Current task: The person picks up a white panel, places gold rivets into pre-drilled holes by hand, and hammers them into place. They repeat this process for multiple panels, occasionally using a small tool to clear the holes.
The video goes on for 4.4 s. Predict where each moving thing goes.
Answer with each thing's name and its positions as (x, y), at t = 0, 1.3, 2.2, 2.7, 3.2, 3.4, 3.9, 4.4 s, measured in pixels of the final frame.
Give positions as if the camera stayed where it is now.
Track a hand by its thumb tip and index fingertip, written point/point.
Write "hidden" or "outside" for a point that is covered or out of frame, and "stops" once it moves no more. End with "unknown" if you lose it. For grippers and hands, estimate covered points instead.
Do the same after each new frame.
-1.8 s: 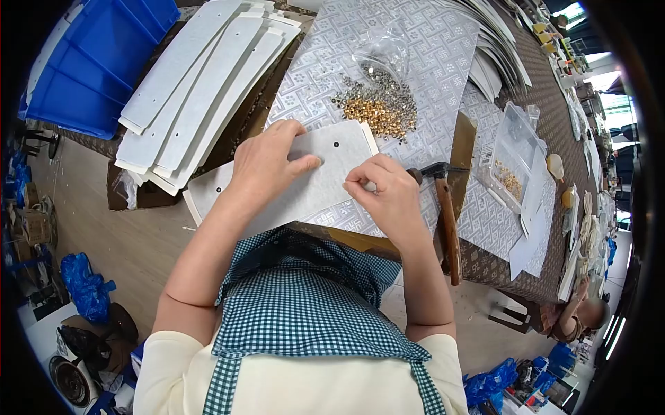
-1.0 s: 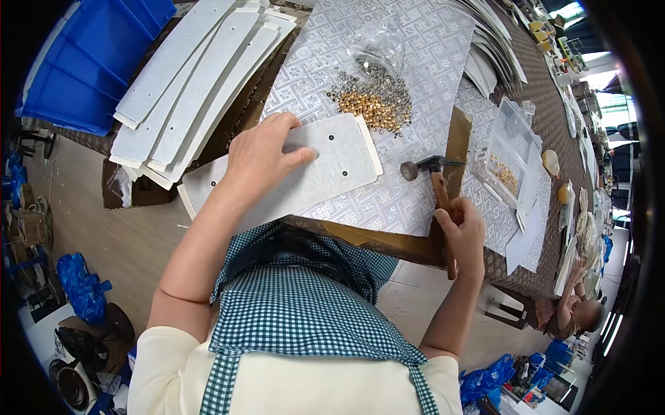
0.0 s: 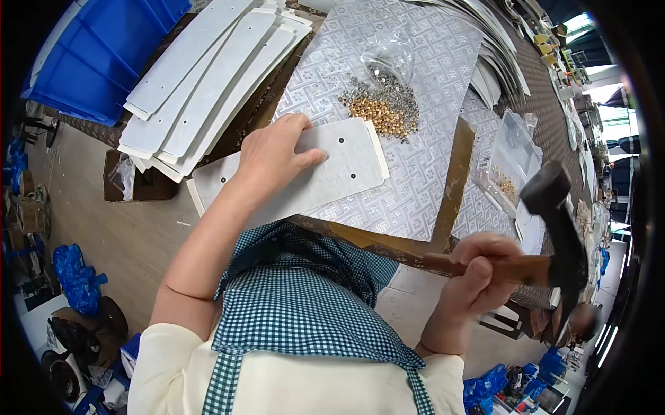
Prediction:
white panel with holes: (291, 178) (402, 201) (535, 213) stops
hammer with wooden handle: (525, 270) (538, 307) stops
thin white paper sheet: (531, 230) (531, 230) (517, 254) (515, 255) (558, 315) (522, 331) (418, 289) hidden
left hand: (321, 157)/(304, 130) (333, 195)/(321, 189) unknown
right hand: (473, 254)/(478, 236) (475, 231)/(457, 234) (507, 254)/(522, 267) (513, 261)/(520, 272) (544, 324)/(546, 323) (509, 339)/(513, 340) (423, 291)/(427, 292) (411, 266)/(414, 266)

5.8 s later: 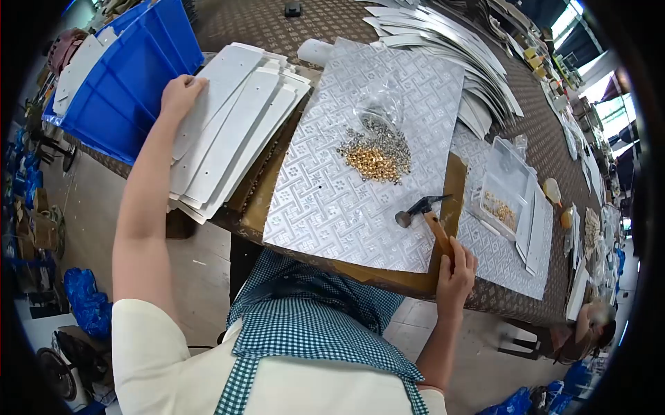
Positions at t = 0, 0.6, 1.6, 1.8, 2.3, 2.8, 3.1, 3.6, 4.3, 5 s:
white panel with holes: (213, 99) (275, 152) (292, 273) (291, 264) (291, 237) stops
left hand: (205, 80)/(193, 82) (227, 149)/(222, 135) (295, 264)/(290, 257) (297, 252)/(288, 246) (302, 216)/(292, 206) stops
right hand: (448, 258)/(455, 239) (383, 184)/(383, 180) (334, 209)/(338, 207) (361, 207)/(361, 207) (355, 215)/(378, 226) (352, 215)/(374, 225) (363, 206)/(374, 212) (369, 178)/(370, 177) (330, 211)/(333, 208) (450, 242)/(461, 233)

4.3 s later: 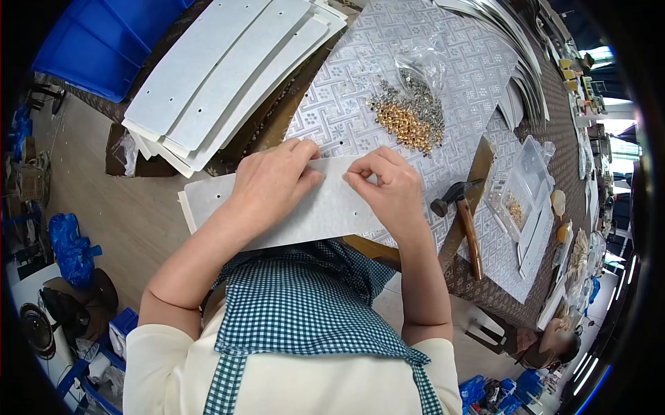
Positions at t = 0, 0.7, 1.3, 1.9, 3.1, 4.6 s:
hammer with wooden handle: (468, 222) (469, 223) (507, 254) (396, 209) (466, 222) (466, 222)
white panel with holes: (291, 203) (294, 202) (291, 204) (289, 205) (314, 169) (304, 191)
left hand: (315, 177)/(309, 157) (316, 176)/(309, 159) (314, 177)/(308, 159) (314, 176)/(305, 160) (299, 141)/(287, 132) (313, 165)/(300, 148)
right hand: (352, 175)/(356, 172) (465, 231)/(477, 224) (449, 244)/(458, 236) (397, 227)/(407, 222) (408, 146)/(410, 144) (386, 196)/(399, 208)

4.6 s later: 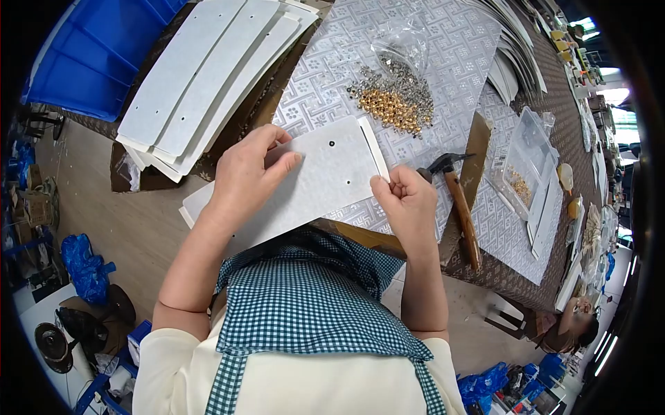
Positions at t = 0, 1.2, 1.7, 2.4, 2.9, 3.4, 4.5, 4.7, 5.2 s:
hammer with wooden handle: (460, 202) (460, 202) (460, 202) (460, 202) (465, 197) (400, 215) (463, 201) stops
white panel with holes: (291, 185) (289, 181) (287, 185) (284, 186) (284, 187) (281, 188) (317, 126) (316, 160) (332, 187)
dark metal rivet cap: hidden hidden (392, 151) (347, 181) (347, 181) hidden hidden hidden hidden
left hand: (296, 158)/(282, 142) (301, 165)/(282, 141) (300, 165)/(282, 143) (301, 164)/(284, 143) (301, 165)/(283, 144) (302, 166)/(283, 144) (276, 138)/(291, 111) (253, 126)/(264, 104) (265, 162)/(270, 149)
right hand: (377, 182)/(391, 193) (403, 132)/(404, 130) (398, 151)/(400, 149) (362, 186)/(367, 175) (457, 212)/(469, 206) (398, 235)/(406, 218) (373, 247)/(386, 211) (377, 247)/(376, 231) (404, 248)/(405, 235)

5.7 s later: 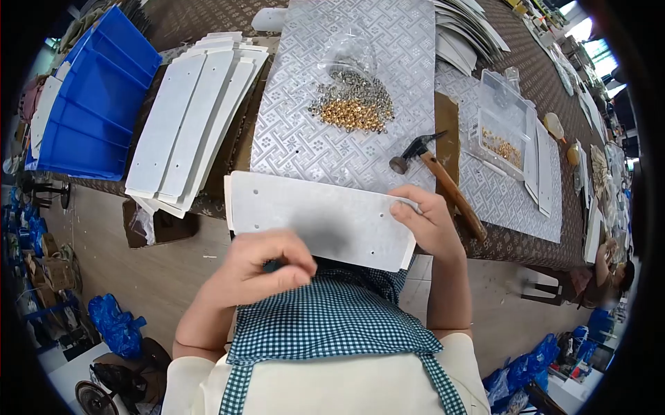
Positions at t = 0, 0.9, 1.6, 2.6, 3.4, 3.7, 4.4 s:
white panel with holes: (320, 220) (283, 227) (278, 241) (280, 220) (279, 221) (277, 222) hidden
dark metal rivet cap: hidden hidden hidden hidden hidden (333, 176) (325, 188)
left hand: (307, 282)/(307, 272) (302, 203)/(289, 204) (299, 225)/(288, 217) (297, 194)/(287, 182) stops
right hand: (390, 207)/(384, 203) (351, 125)/(356, 125) (330, 184)/(332, 181) (355, 190)/(375, 195) (353, 131)/(354, 128) (338, 177)/(341, 168) (365, 177)/(368, 166)

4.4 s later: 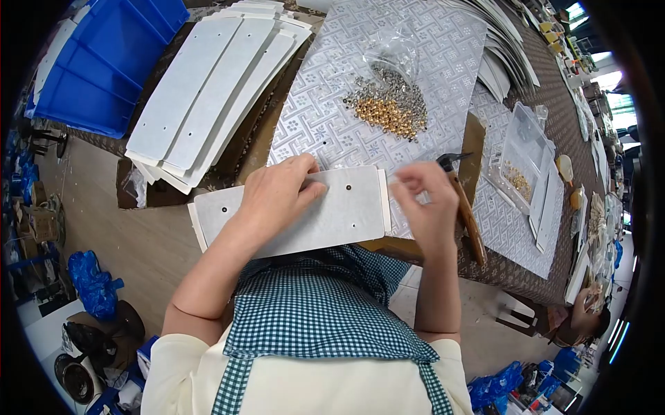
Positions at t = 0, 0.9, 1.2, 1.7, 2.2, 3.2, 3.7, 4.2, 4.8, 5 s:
hammer with wooden handle: (463, 203) (408, 213) (488, 254) (462, 198) stops
white panel with holes: hidden (291, 215) (291, 214) (294, 213) (298, 210) (293, 184) (298, 188) (299, 185) (285, 180) (267, 184)
gold rivet: hidden hidden hidden hidden hidden (377, 171) hidden hidden (351, 187) (351, 187)
right hand: (394, 186)/(400, 175) (405, 227)/(413, 213) (427, 242)/(438, 231) (463, 210)/(468, 197) (398, 130)/(400, 131) (379, 170)/(379, 165) (370, 178)/(386, 186) (376, 175)/(383, 178) (508, 210)/(514, 199) (505, 210)/(508, 205)

